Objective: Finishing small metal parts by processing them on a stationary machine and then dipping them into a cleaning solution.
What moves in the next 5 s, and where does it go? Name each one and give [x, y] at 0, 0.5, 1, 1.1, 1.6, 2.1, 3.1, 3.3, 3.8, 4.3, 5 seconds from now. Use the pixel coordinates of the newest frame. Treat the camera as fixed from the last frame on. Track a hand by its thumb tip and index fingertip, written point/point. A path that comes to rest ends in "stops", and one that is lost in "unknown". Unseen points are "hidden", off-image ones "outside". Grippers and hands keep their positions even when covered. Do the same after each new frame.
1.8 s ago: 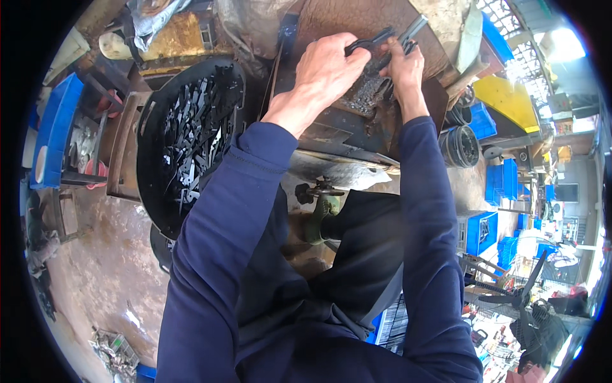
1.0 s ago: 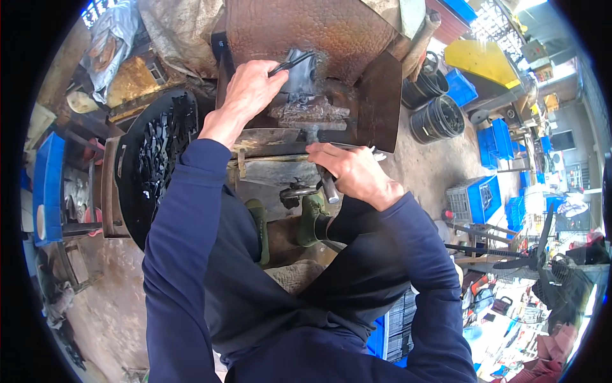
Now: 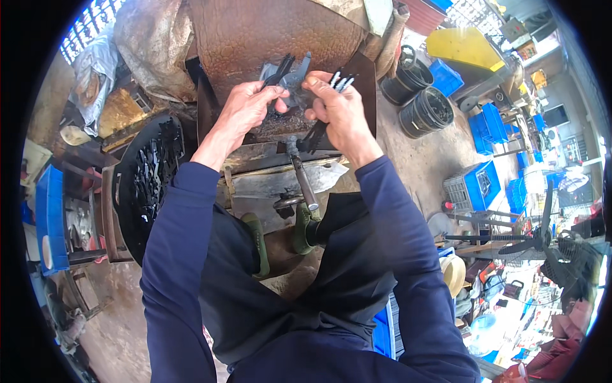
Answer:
metal grinding jig with lever handle: [292, 144] [292, 144] [292, 144] [292, 144] [292, 144] [292, 144] [298, 106] [301, 89] [308, 69] [296, 71] [296, 71]
bundle of dark metal blades: [330, 105] [332, 113] [347, 120] [350, 121] [349, 124] [360, 114] [339, 113] [329, 67] [326, 30] [319, 35] [318, 38]
few dark metal blade blanks: [277, 75] [259, 85] [276, 101] [278, 102] [266, 101] [264, 98] [269, 54] [271, 52] [262, 51] [148, 131] hidden
curved steel blade: [300, 75] [308, 97] [339, 97] [342, 98] [341, 106] hidden hidden hidden hidden hidden hidden
left hand: [279, 90]/[284, 98] [255, 96]/[258, 102] [264, 108]/[266, 102] [264, 108]/[267, 102] [256, 111]/[261, 106] [256, 104]/[260, 98] [261, 63]/[260, 65] [266, 60]/[266, 66] [257, 65]/[259, 75] [150, 142]/[155, 144] [160, 232]/[139, 224]
right hand: [314, 77]/[310, 78] [324, 78]/[317, 88] [358, 80]/[347, 86] [360, 82]/[350, 88] [365, 85]/[354, 88] [353, 91]/[347, 96] [306, 115]/[310, 106] [302, 64]/[306, 61] [303, 29]/[305, 28] [297, 26]/[302, 27] [297, 24]/[295, 33]

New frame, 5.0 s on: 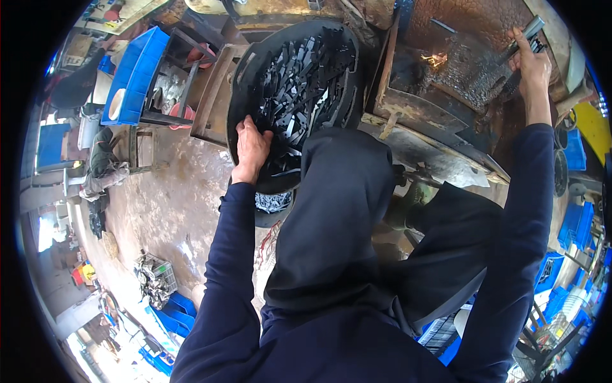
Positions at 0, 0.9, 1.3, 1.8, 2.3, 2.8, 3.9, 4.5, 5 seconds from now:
bundle of dark metal blades: [528, 56] [527, 56] [529, 56] [529, 59] [525, 59] [525, 57] [521, 43] [540, 52] hidden
few dark metal blade blanks: hidden hidden hidden [253, 78] [296, 75] [291, 73] [518, 33] [528, 57] [555, 64]
left hand: [268, 132]/[247, 114] [267, 120]/[246, 108] [267, 113]/[251, 106] [261, 91]/[252, 83] [305, 80]/[306, 84] [298, 75]/[301, 82] [514, 43]/[515, 53] [516, 70]/[507, 73] [539, 78]/[515, 36]

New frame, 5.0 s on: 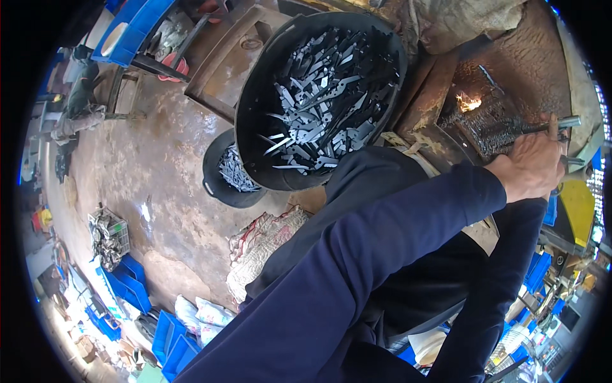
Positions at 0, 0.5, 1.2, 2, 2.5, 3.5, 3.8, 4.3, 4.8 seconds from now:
metal grinding jig with lever handle: [512, 129] [509, 129] [507, 132] [503, 129] [502, 167] [477, 185] stops
bundle of dark metal blades: hidden hidden hidden hidden hidden [510, 219] [523, 209] [524, 198] [519, 208]
few dark metal blade blanks: [572, 161] [570, 161] [570, 164] [574, 157] [554, 134] [481, 128] [503, 118] [530, 154] [487, 113]
curved steel blade: hidden hidden hidden hidden hidden [480, 142] [512, 131] [526, 168] [522, 180]
left hand: [553, 164]/[550, 123] [552, 165]/[547, 116] [553, 167]/[547, 122] [555, 163]/[552, 152] [542, 144]/[528, 135] [471, 127]/[470, 119] [495, 124]/[491, 116] [527, 164]/[518, 166] [477, 117]/[468, 118]
right hand: [542, 113]/[534, 110] [541, 129]/[535, 124] [522, 137]/[517, 131] [525, 136]/[523, 128] [527, 175]/[526, 175] [505, 199]/[503, 192] [538, 190]/[534, 184] [540, 176]/[537, 171] [539, 187]/[531, 186]

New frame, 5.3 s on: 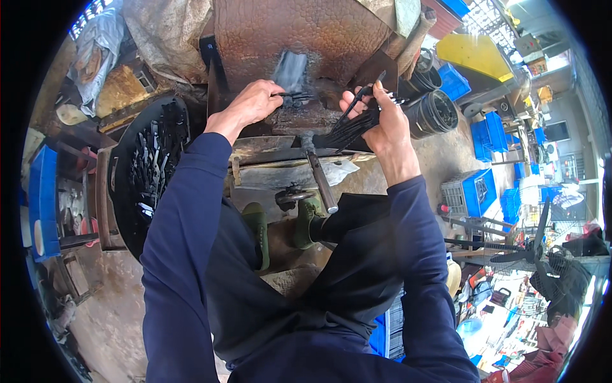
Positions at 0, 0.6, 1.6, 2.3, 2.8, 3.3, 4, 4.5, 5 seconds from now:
metal grinding jig with lever handle: [307, 140] [307, 140] [314, 106] [319, 67] [321, 61] [311, 60] stops
bundle of dark metal blades: [361, 124] [364, 143] [367, 89] [347, 31] [348, 29] [334, 51] [338, 48] stops
few dark metal blade blanks: [291, 95] [274, 76] [301, 40] [294, 47] [155, 124] hidden hidden hidden hidden
left hand: [279, 100]/[282, 92] [266, 85]/[261, 81] [292, 52]/[292, 57] [277, 54]/[277, 61] [148, 130]/[157, 125] [140, 213]/[139, 210] [146, 213]/[132, 213] [144, 205]/[136, 211] [143, 204]/[142, 209]
right hand: [380, 83]/[368, 89] [337, 136]/[337, 131] [332, 81]/[335, 72] [325, 20]/[336, 36] [327, 19]/[331, 30] [322, 17]/[325, 26] [321, 17]/[321, 24] [323, 18]/[320, 22] [320, 17]/[320, 18]

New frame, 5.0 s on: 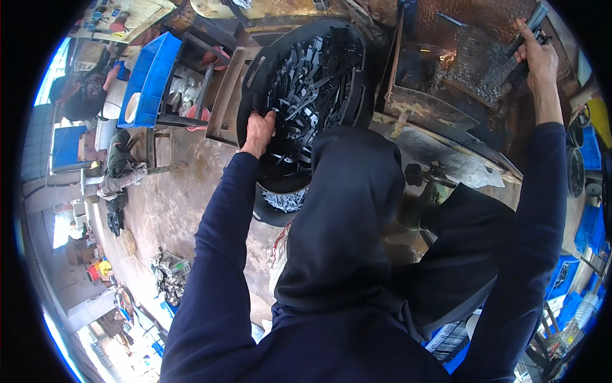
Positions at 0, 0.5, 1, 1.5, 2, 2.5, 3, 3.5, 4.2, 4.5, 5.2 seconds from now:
metal grinding jig with lever handle: [501, 57] [501, 57] [502, 56] [502, 56] [504, 55] [505, 56] [504, 55] [487, 36] [502, 58] [499, 60] [508, 93]
bundle of dark metal blades: [529, 56] [527, 57] [527, 58] [527, 57] [529, 53] [529, 53] [531, 49] [535, 38] [539, 38] [543, 41] [542, 113]
few dark metal blade blanks: hidden hidden hidden [273, 108] [299, 96] [295, 86] [422, 17] [519, 39] [563, 61] [556, 57] [512, 35]
left hand: [273, 111]/[269, 115] [275, 117]/[273, 122] [279, 117]/[270, 123] [280, 113]/[275, 118] [307, 108]/[302, 105] [294, 92]/[290, 85] [416, 26]/[420, 27] [513, 49]/[507, 57] [548, 71]/[542, 53] [540, 67]/[537, 58] [508, 46]/[498, 47]
right hand: [520, 20]/[517, 20] [519, 20]/[516, 23] [518, 21]/[515, 23] [518, 20]/[516, 24] [516, 20]/[515, 25] [516, 20]/[515, 25] [517, 20]/[518, 24] [513, 24]/[514, 25] [521, 31]/[523, 30] [519, 26]/[524, 27] [524, 78]/[524, 75]

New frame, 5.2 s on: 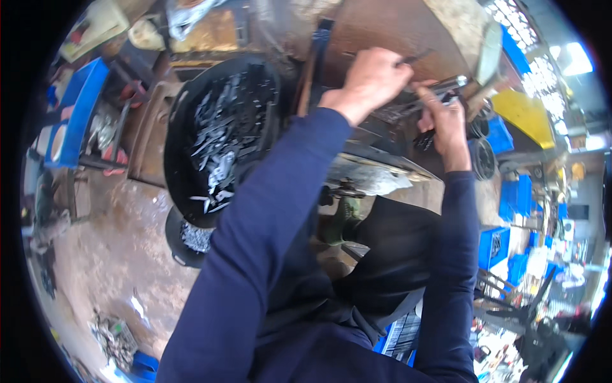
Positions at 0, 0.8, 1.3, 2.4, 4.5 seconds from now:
metal grinding jig with lever handle: [406, 107] [383, 145] [383, 145] [383, 145] hidden
bundle of dark metal blades: [438, 117] [431, 162] [444, 134] [436, 124] hidden
few dark metal blade blanks: [411, 59] [365, 96] [406, 84] hidden hidden
curved steel blade: hidden [376, 107] [422, 89] [440, 103] hidden
left hand: [407, 70]/[398, 71] [354, 99]/[352, 96] [404, 97]/[400, 106] [341, 81]/[350, 80] unknown
right hand: [421, 92]/[421, 90] [406, 170]/[407, 158] [445, 102]/[443, 102] [458, 106]/[452, 106] unknown

